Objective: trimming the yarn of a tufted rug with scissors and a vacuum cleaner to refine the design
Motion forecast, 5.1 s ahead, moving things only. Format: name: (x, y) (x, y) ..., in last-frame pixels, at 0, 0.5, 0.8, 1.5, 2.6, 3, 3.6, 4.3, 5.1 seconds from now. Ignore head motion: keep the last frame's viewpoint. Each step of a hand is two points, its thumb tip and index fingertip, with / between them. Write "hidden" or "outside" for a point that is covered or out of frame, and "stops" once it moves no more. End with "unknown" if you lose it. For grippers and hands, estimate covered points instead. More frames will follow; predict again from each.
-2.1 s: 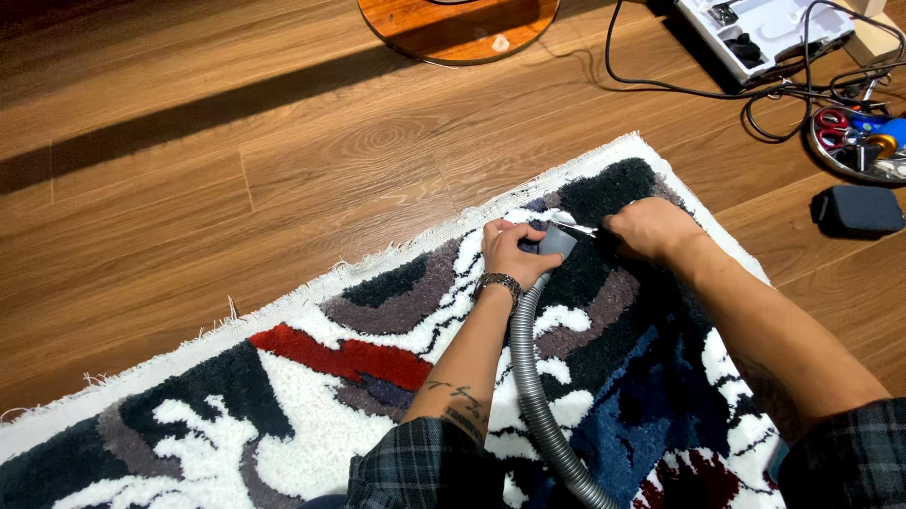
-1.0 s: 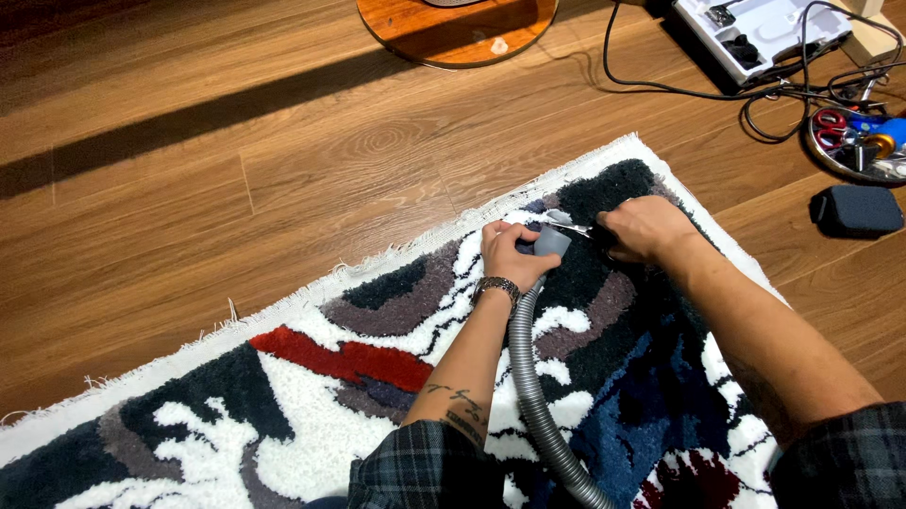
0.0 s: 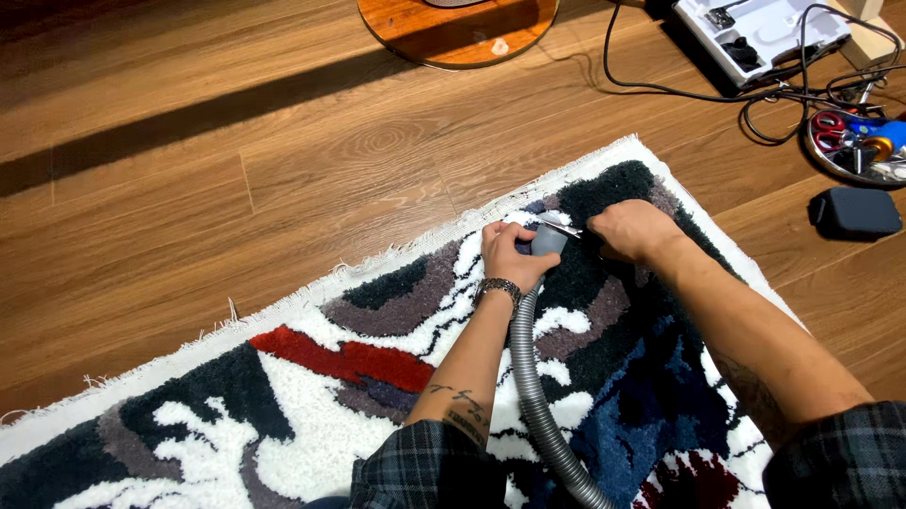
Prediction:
duckbill scissors with black handles: (575, 230) (572, 227) (569, 222) (565, 220) (561, 212) (615, 188) (592, 227) (586, 227) (724, 300)
vacuum cleaner with grey ribbed hose and nozzle: (527, 379) (532, 376) (534, 375) (539, 371) (541, 368) (535, 382) (544, 374) (540, 374) outside
left hand: (559, 258)/(532, 242) (550, 252)/(525, 237) (548, 251)/(525, 236) (545, 246)/(521, 232) (544, 245)/(520, 232) (573, 259)/(550, 237) (568, 249)/(544, 225) (566, 255)/(543, 228) (545, 417)/(540, 386)
right hand: (604, 250)/(608, 237) (603, 246)/(604, 230) (597, 247)/(601, 222) (594, 238)/(598, 226) (581, 220)/(589, 200) (624, 218)/(642, 202) (607, 259)/(622, 237) (605, 251)/(615, 237) (740, 343)/(740, 307)

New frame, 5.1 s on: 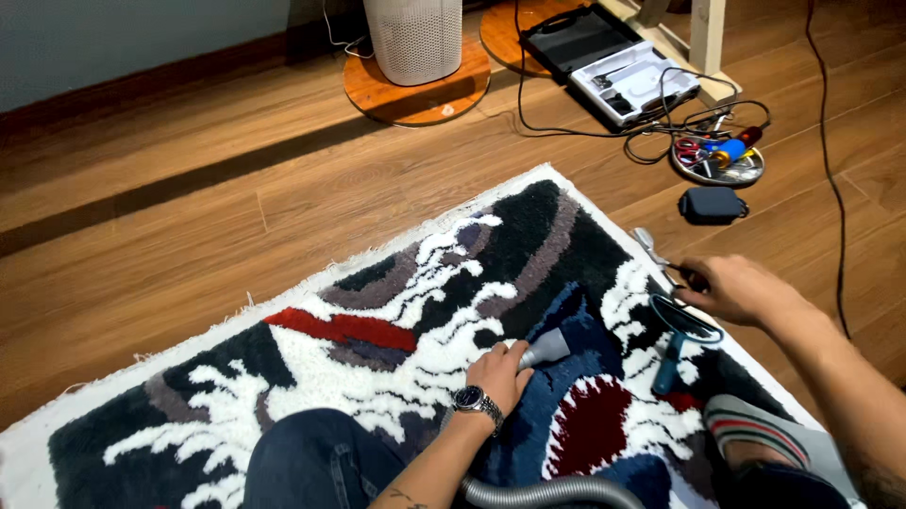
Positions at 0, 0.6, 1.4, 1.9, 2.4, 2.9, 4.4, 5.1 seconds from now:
duckbill scissors with black handles: (665, 266) (775, 316) (735, 342) (583, 299) (525, 298) (517, 293) (606, 282) (619, 261)
vacuum cleaner with grey ribbed hose and nozzle: (488, 493) (523, 319) (540, 431) (538, 449) (535, 449) (535, 447) (540, 426) (551, 412)
left hand: (530, 368)/(526, 344) (692, 329)/(693, 311) (594, 265)/(578, 292) (503, 309)/(513, 350) (505, 315)/(497, 341) (500, 310)/(483, 328) (574, 286)/(556, 315) (589, 264)/(567, 291)
right hand: (677, 296)/(678, 271) (770, 357)/(791, 340) (734, 387)/(768, 368) (587, 339)/(606, 318) (532, 329)/(547, 302) (531, 316)/(540, 297) (613, 312)/(629, 296) (627, 286)/(645, 271)

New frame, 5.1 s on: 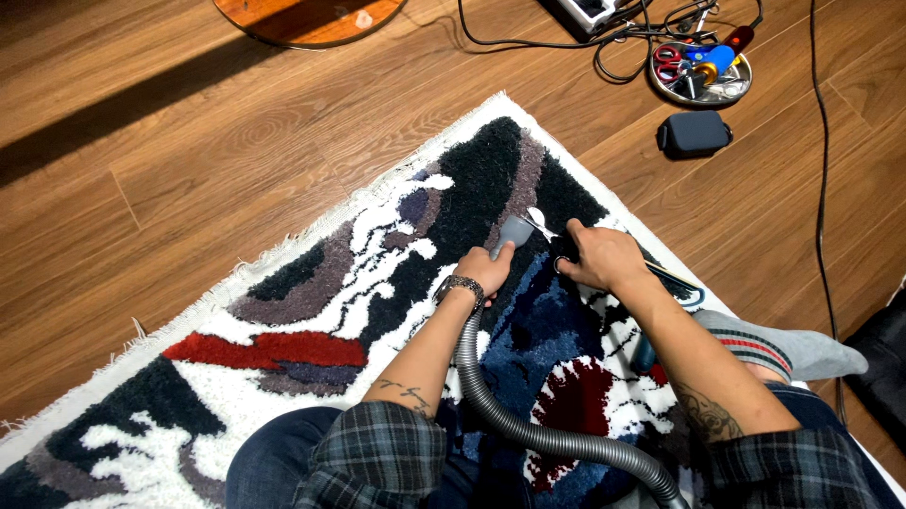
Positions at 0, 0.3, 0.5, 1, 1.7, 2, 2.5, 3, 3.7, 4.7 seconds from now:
duckbill scissors with black handles: (549, 235) (557, 235) (567, 227) (561, 220) (557, 221) (560, 225) (575, 219) (565, 229) (544, 254) (551, 256)
vacuum cleaner with grey ribbed hose and nozzle: (493, 413) (494, 410) (492, 407) (490, 401) (488, 397) (488, 397) (485, 394) (499, 465) (492, 461) (491, 464)
left hand: (516, 245)/(498, 274) (518, 244)/(496, 270) (517, 242)/(496, 269) (517, 241)/(500, 272) (516, 241)/(500, 271) (517, 241)/(501, 272) (487, 234)/(476, 266) (550, 286)/(529, 318) (509, 281)/(499, 315) (513, 282)/(502, 316)
right hand: (560, 262)/(577, 241) (574, 262)/(582, 241) (586, 262)/(604, 233) (581, 242)/(587, 222) (576, 245)/(582, 225) (583, 254)/(592, 226) (593, 253)/(605, 228) (585, 256)/(599, 232) (567, 282)/(578, 254) (579, 281)/(582, 256)

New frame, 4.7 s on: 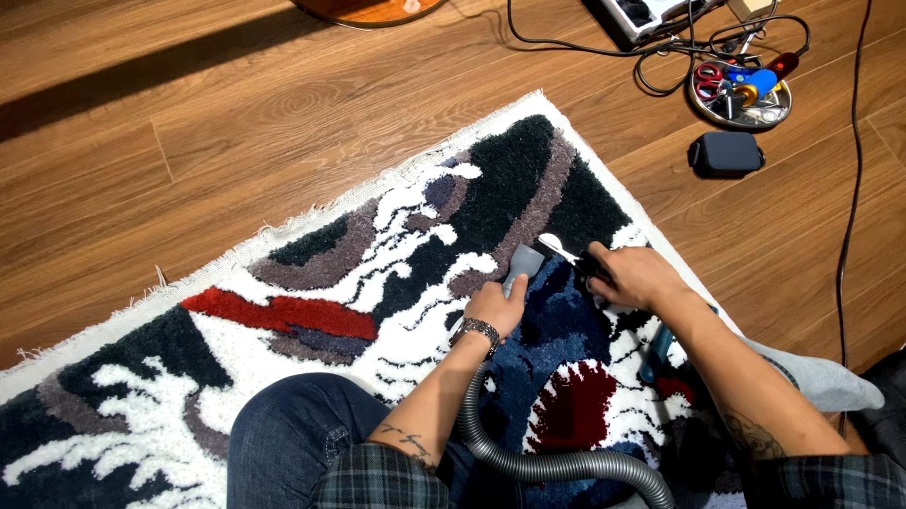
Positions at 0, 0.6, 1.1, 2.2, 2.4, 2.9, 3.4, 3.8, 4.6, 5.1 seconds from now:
duckbill scissors with black handles: (569, 256) (545, 253) (535, 249) (533, 245) (533, 242) (530, 239) (523, 234) (522, 238) (532, 251) (490, 248)
vacuum cleaner with grey ribbed hose and nozzle: (487, 451) (482, 443) (480, 437) (482, 434) (482, 435) (483, 431) (484, 423) (484, 420) (477, 438) (474, 426)
left hand: (530, 275)/(514, 309) (503, 268)/(492, 304) (503, 268)/(494, 305) (505, 265)/(497, 305) (505, 263)/(498, 303) (504, 258)/(495, 297) (495, 253)/(493, 293) (496, 253)/(494, 292) (499, 273)/(484, 292) (466, 263)/(457, 299)
right hand: (594, 284)/(600, 260) (563, 284)/(576, 259) (552, 280)/(566, 257) (544, 276)/(564, 252) (547, 271)/(558, 252) (541, 268)/(555, 250) (534, 262)/(548, 244) (533, 270)/(555, 247) (544, 288)/(566, 265) (504, 276)/(516, 254)

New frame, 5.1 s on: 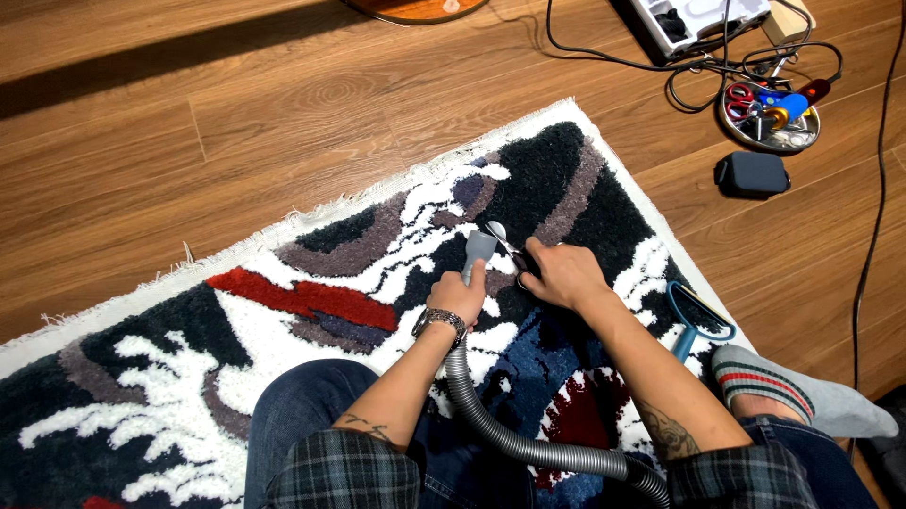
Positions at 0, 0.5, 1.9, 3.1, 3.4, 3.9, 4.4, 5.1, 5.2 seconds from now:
duckbill scissors with black handles: (511, 249) (515, 251) (581, 200) (561, 184) (569, 194) (563, 191) (559, 187) stops
vacuum cleaner with grey ribbed hose and nozzle: (486, 424) (485, 422) (521, 356) (523, 344) stops
left hand: (489, 262)/(475, 297) (485, 260)/(476, 299) (550, 206)/(531, 239) (543, 197)/(525, 232) stops
right hand: (523, 278)/(536, 257) (528, 277)/(541, 260) (597, 229)/(613, 210) (573, 209)/(586, 194) (577, 222)/(599, 201) (574, 220)/(593, 198) (570, 216)/(586, 194) stops

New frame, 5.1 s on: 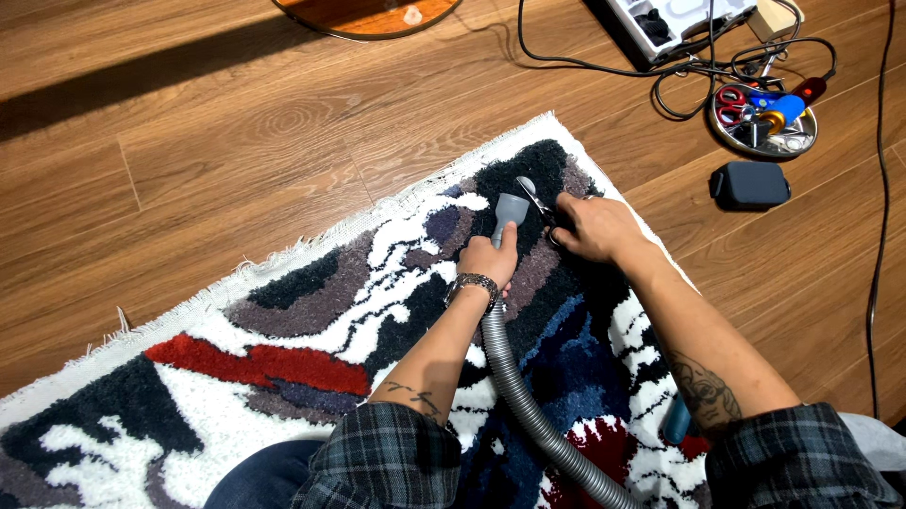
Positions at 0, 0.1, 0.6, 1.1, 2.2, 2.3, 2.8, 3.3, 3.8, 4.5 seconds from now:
duckbill scissors with black handles: (541, 205) (540, 205) (536, 204) (523, 205) (513, 184) (509, 180) (510, 170) (510, 175) (514, 175) (532, 167)
vacuum cleaner with grey ribbed hose and nozzle: (511, 387) (510, 387) (507, 387) (500, 387) (528, 361) (528, 359) (532, 353) (536, 347) (538, 343) (545, 344)
left hand: (519, 225)/(509, 265) (520, 226)/(510, 266) (515, 227)/(507, 272) (496, 227)/(494, 272) (494, 208)/(506, 254) (498, 208)/(504, 254) (499, 205)/(511, 250) (498, 201)/(515, 246) (507, 200)/(521, 245) (512, 198)/(525, 240)
right hand: (555, 234)/(567, 215) (557, 234)/(567, 212) (554, 230)/(566, 209) (541, 233)/(550, 211) (519, 201)/(538, 184) (517, 195)/(535, 178) (519, 178)/(532, 167) (515, 186)/(534, 173) (521, 185)/(542, 176) (539, 176)/(557, 171)

